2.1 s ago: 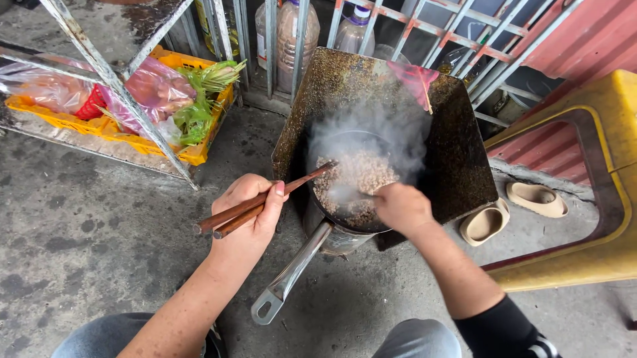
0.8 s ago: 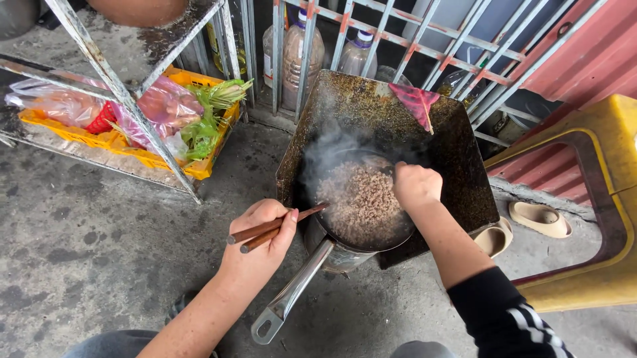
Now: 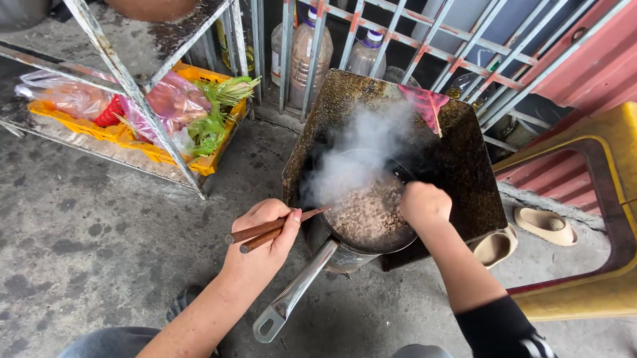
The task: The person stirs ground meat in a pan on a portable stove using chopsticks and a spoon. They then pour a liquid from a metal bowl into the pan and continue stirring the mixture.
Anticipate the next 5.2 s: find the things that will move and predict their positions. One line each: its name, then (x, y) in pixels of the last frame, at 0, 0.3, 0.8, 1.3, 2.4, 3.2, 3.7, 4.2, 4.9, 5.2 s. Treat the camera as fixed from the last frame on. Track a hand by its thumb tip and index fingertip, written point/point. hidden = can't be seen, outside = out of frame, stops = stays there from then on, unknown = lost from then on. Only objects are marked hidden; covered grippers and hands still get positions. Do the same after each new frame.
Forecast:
pair of brown wooden chopsticks: (279, 226) (277, 219) (280, 219) (280, 216) (271, 215) (276, 215) (280, 213) (282, 213) (274, 213) (272, 211)
metal spoon: (389, 186) (387, 192) (387, 203) hidden hidden (392, 186) (399, 225) (388, 216) (374, 204) (367, 199)
left hand: (295, 212)/(288, 222) (293, 205)/(287, 216) (292, 205)/(289, 216) (291, 203)/(285, 215) (281, 199)/(277, 215) (287, 198)/(281, 213) (292, 198)/(287, 213) (294, 198)/(287, 213) (288, 197)/(280, 212) (283, 193)/(276, 209)
right hand: (409, 199)/(408, 204) (401, 203)/(399, 209) (407, 215)/(408, 224) (413, 195)/(413, 202) (407, 196)/(408, 200) (407, 199)/(406, 205) (414, 228)/(413, 235) (413, 220)/(411, 226) (401, 195)/(398, 200) (381, 211)/(380, 217)

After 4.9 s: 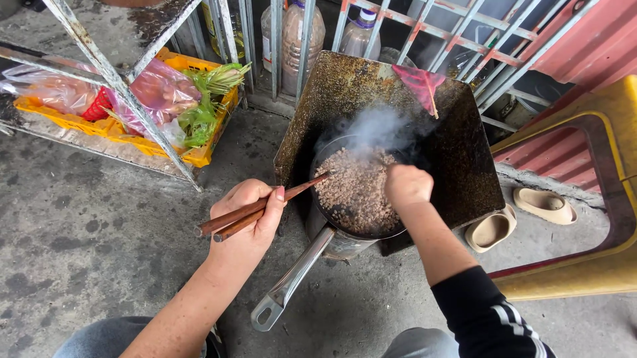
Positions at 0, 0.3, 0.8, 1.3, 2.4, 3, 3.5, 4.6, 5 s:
pair of brown wooden chopsticks: (265, 205) (262, 202) (266, 202) (267, 201) (297, 212) (290, 215) (288, 217) (303, 220) (285, 227)
metal spoon: (370, 192) (364, 187) (372, 179) (379, 173) (397, 216) stops
left hand: (278, 187)/(271, 203) (273, 184)/(267, 200) (277, 187)/(270, 202) (277, 186)/(271, 203) (310, 201)/(304, 208) (301, 204)/(296, 214) (302, 208)/(298, 214) (316, 216)/(315, 216) (301, 221)/(304, 221)
right hand: (398, 182)/(395, 187) (378, 199)/(376, 205) (376, 176)/(375, 181) (398, 186)/(397, 193) (362, 287)/(364, 286) (363, 275)/(362, 278) (360, 269)/(355, 270) (331, 249)/(335, 245) (365, 244)/(363, 234)

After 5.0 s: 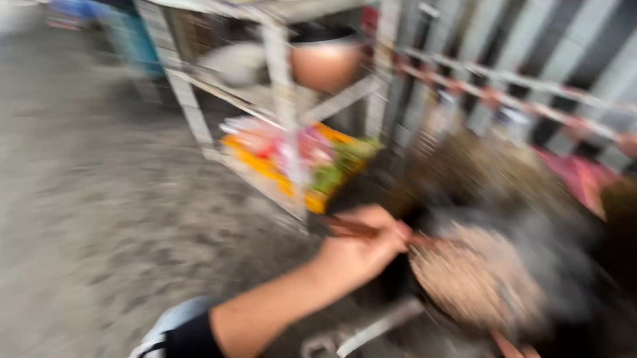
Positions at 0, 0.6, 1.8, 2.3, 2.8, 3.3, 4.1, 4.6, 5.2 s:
pair of brown wooden chopsticks: (383, 235) (371, 223) (353, 215) (364, 220) (362, 225) (350, 221) (348, 218) stops
metal spoon: (511, 303) hidden (534, 285) (523, 268) (499, 277) (495, 316) (484, 276) (479, 266) (482, 238)
left hand: (401, 231)/(403, 239) (389, 216)/(383, 224) (372, 203)/(364, 217) (378, 212)/(373, 221) (378, 213)/(373, 226) (366, 209)/(357, 222) (363, 205)/(356, 218) stops
right hand: (466, 333)/(466, 319) (532, 285)/(539, 286) (560, 290)/(557, 284) (548, 271)/(542, 266) (516, 273)/(508, 274) (520, 306)/(516, 310) (496, 288)/(498, 287) (489, 280)/(491, 277) (487, 257)/(485, 259)

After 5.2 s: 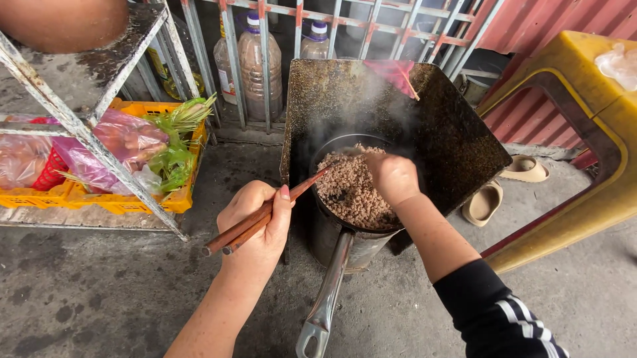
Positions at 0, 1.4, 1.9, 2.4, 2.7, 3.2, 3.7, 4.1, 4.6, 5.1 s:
pair of brown wooden chopsticks: (269, 211) (275, 205) (274, 207) (280, 204) (276, 203) (315, 225) (302, 217) (271, 198) stops
metal spoon: (362, 153) (376, 192) (382, 198) (388, 205) (405, 208) (381, 184) (413, 173) (393, 184) (402, 154) (395, 191)
left hand: (281, 186)/(279, 204) (285, 182)/(282, 201) (283, 184)/(279, 202) (288, 184)/(285, 201) (285, 186)/(283, 201) (334, 221)/(334, 220) (317, 208)/(322, 208) (285, 185)/(283, 187) (285, 182)/(281, 186) (289, 184)/(286, 186)
right hand: (373, 167)/(371, 169) (405, 201)/(409, 210) (406, 171)/(409, 175) (406, 211)/(403, 214) (422, 188)/(423, 196) (400, 197)/(405, 209) (428, 181)/(430, 188) (417, 192)/(424, 210) (415, 160)/(415, 164) (415, 203)/(412, 204)

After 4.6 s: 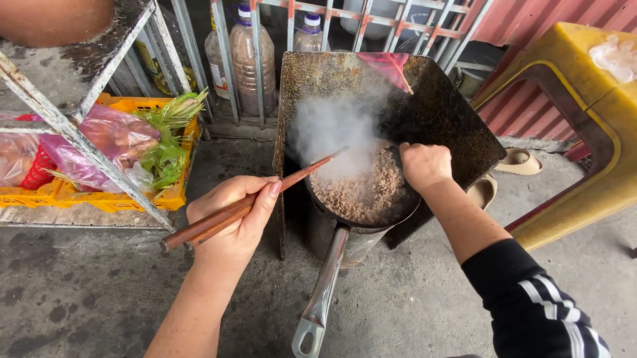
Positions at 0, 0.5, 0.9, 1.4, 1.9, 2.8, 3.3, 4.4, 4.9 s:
pair of brown wooden chopsticks: (259, 197) (262, 197) (261, 199) (244, 202) (255, 197) (255, 196) (250, 198) (275, 198) (297, 256)
metal spoon: (396, 148) (389, 186) (384, 198) (369, 196) (355, 194) (371, 203) (390, 159) (384, 165) (385, 184)
left hand: (274, 179)/(270, 184) (279, 181)/(276, 184) (277, 181)/(273, 186) (262, 182)/(260, 189) (269, 180)/(265, 185) (269, 179)/(267, 185) (267, 181)/(262, 187) (294, 177)/(291, 182) (311, 237)/(307, 241)
right hand: (410, 154)/(409, 159) (410, 197)/(407, 199) (399, 203)/(398, 207) (387, 165)/(385, 171) (367, 205)/(367, 208) (389, 210)/(397, 221) (402, 170)/(401, 176) (407, 183)/(407, 190) (404, 190)/(407, 197)

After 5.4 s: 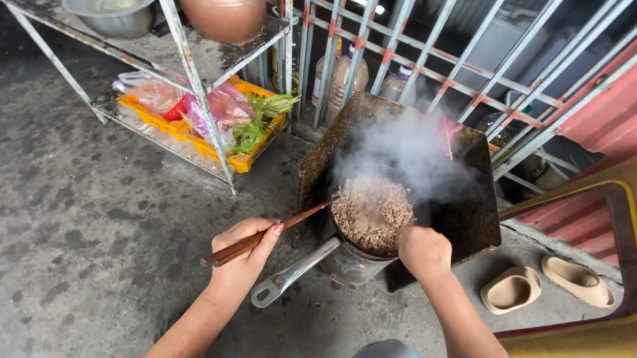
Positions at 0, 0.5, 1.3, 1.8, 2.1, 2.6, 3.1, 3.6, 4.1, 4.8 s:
pair of brown wooden chopsticks: (269, 233) (269, 230) (267, 259) (297, 323) (298, 316) (292, 300) (290, 304) (298, 308) (308, 305) (333, 309)
metal spoon: hidden hidden (388, 225) (395, 233) (385, 227) hidden hidden hidden hidden (409, 240)
left hand: (276, 228)/(279, 230) (277, 227)/(274, 228) (280, 254)/(279, 256) (309, 314)/(306, 320) (301, 311)/(301, 314) (295, 293)/(295, 296) (289, 299)/(291, 303) (299, 303)/(299, 306) (308, 299)/(310, 303) (332, 307)/(332, 311)
right hand: (406, 237)/(404, 247) (417, 255)/(415, 261) (400, 245)/(401, 247) (409, 249)/(409, 250) (403, 238)/(403, 238) (400, 250)/(400, 255) (405, 232)/(408, 235) (427, 240)/(427, 240) (424, 258)/(430, 260) (425, 254)/(421, 265)

